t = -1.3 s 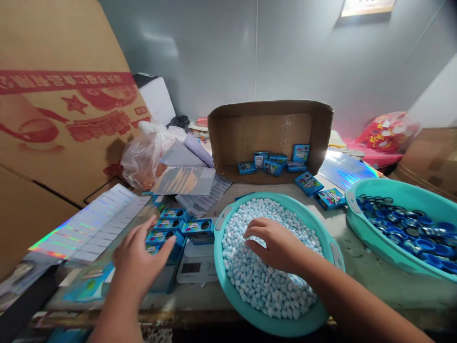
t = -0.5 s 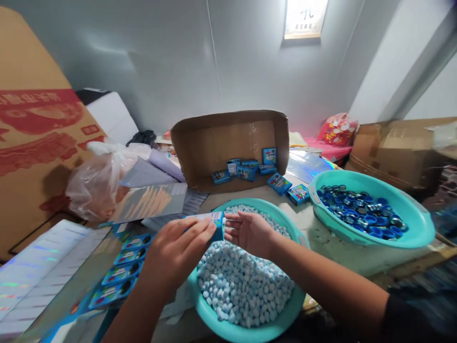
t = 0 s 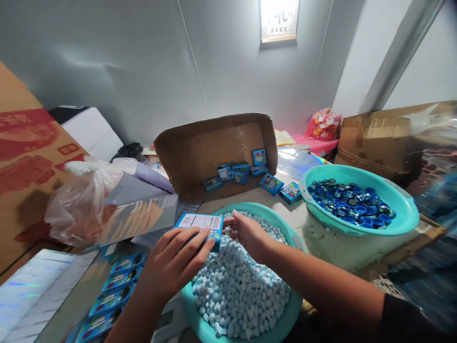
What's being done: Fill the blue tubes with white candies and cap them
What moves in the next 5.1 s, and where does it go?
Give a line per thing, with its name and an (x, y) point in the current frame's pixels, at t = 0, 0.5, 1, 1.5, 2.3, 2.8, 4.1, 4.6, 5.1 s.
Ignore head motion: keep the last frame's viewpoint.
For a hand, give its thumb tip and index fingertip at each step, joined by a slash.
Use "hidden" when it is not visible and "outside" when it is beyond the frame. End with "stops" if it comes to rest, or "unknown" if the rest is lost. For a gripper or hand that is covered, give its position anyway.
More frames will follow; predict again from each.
blue candy container: (201, 230) (148, 271) (150, 282) (151, 287) stops
left hand: (201, 245)/(212, 241) (147, 269)/(123, 266) (151, 284)/(136, 278) (115, 292)/(120, 290) (108, 302)/(125, 294) (109, 301)/(125, 294) (112, 301)/(123, 306) (109, 306)/(123, 310) (109, 306)/(123, 307)
right hand: (233, 210)/(222, 222) (227, 212)/(218, 225) (217, 260)/(215, 245) (225, 259)/(225, 261) stops

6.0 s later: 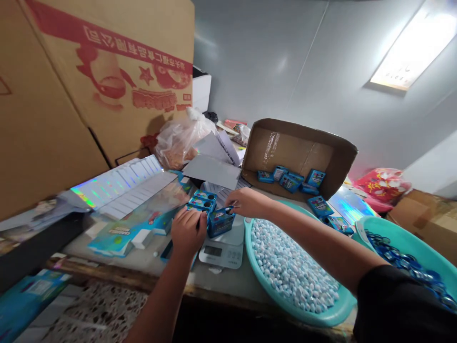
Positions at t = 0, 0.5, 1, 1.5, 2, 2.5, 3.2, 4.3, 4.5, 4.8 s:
left hand: (205, 213)/(204, 222) (204, 214)/(206, 220) (205, 214)/(205, 221) (205, 214)/(205, 221) (205, 214)/(205, 221) (205, 214)/(205, 221) (204, 214)/(206, 220) (203, 213)/(200, 211) (206, 210)/(203, 205) (238, 218)/(230, 208)
right hand: (233, 211)/(226, 212) (239, 206)/(233, 206) (250, 211)/(240, 211) (268, 231)/(262, 231) (274, 226)/(274, 229) (267, 215)/(269, 221) (254, 217)/(245, 218) (273, 233)/(268, 230) (275, 234)/(269, 233) (276, 233)/(270, 236)

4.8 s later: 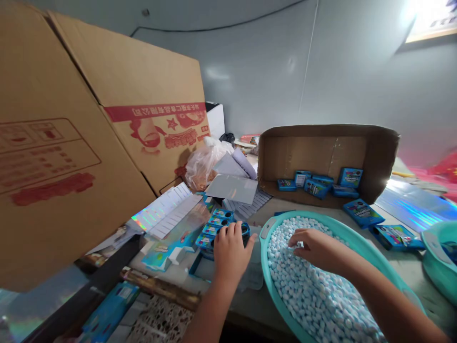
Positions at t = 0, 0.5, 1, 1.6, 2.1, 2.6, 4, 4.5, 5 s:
blue candy container: (239, 235) (201, 258) (198, 257) (208, 251) hidden hidden hidden hidden hidden
blue candy container: (362, 212) (362, 212) (362, 212) (362, 212) (357, 204) (324, 241) (291, 220) (281, 213) (289, 224)
left hand: (253, 233)/(244, 223) (217, 250)/(212, 251) (214, 253)/(209, 250) (220, 251)/(212, 231) unknown
right hand: (295, 249)/(289, 252) (291, 247)/(289, 248) (293, 249)/(290, 248) (290, 240)/(291, 245) (362, 207)/(369, 204) (341, 245)/(337, 203) (306, 233)/(304, 247) (310, 231)/(308, 246) unknown

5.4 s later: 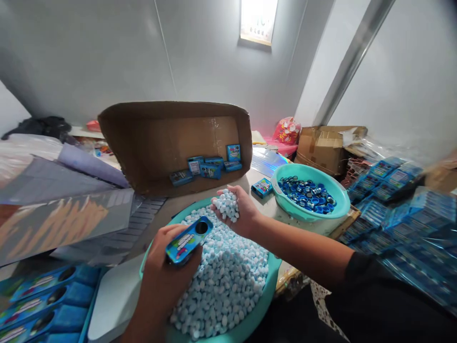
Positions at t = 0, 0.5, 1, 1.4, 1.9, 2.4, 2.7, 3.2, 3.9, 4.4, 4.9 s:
blue candy container: (189, 242) (199, 243) (197, 243) (198, 243) (198, 242) (198, 243) (199, 242) (202, 240) (198, 236) (193, 237) (192, 236)
handful of white candies: (226, 205) (220, 201) (220, 206) (219, 210) (217, 215) (216, 220) (217, 220) hidden hidden hidden hidden
left hand: (197, 243)/(189, 228) (204, 247)/(205, 228) (204, 247)/(207, 230) (205, 247)/(208, 230) (207, 247)/(208, 229) (208, 248)/(208, 230) (209, 248)/(209, 229) (210, 246)/(209, 230) (207, 242)/(201, 229) (204, 241)/(197, 235) (203, 241)/(200, 230)
right hand: (227, 189)/(221, 192) (221, 181)/(215, 186) (222, 185)/(215, 192) (220, 191)/(214, 194) (217, 195)/(209, 200) (213, 203)/(205, 205) (215, 204)/(206, 206) (214, 205)/(206, 205) (211, 214)/(208, 211) (208, 274)/(220, 250) (213, 245)/(216, 243)

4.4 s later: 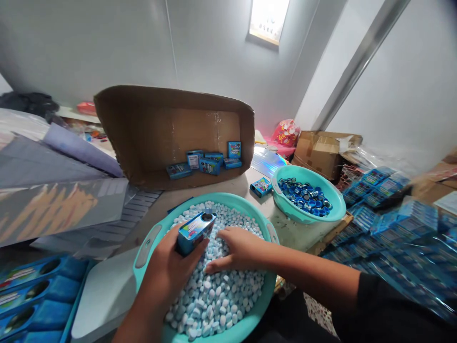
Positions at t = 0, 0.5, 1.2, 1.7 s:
handful of white candies: hidden (228, 230) (212, 211) (213, 216)
left hand: (204, 237)/(196, 231) (204, 238)/(200, 226) (207, 240)/(203, 224) (207, 242)/(204, 225)
right hand: (206, 272)/(219, 248) (215, 242)/(218, 241) (210, 193)/(210, 200) (212, 193)/(209, 207)

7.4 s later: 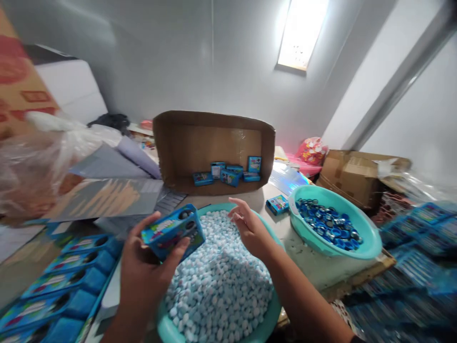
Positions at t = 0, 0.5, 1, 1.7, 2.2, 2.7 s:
blue candy container: (174, 234) (120, 272) (117, 274) (117, 274) (132, 265) (182, 227)
left hand: (185, 237)/(162, 217) (134, 267)/(105, 257) (108, 322)/(99, 290) (227, 263)/(225, 236) (142, 263)/(121, 243) (199, 229)/(186, 208)
right hand: (234, 218)/(227, 204) (217, 277)/(208, 249) (229, 245)/(225, 248) (236, 246)/(233, 235) (230, 282)/(227, 249) (231, 239)/(236, 246)

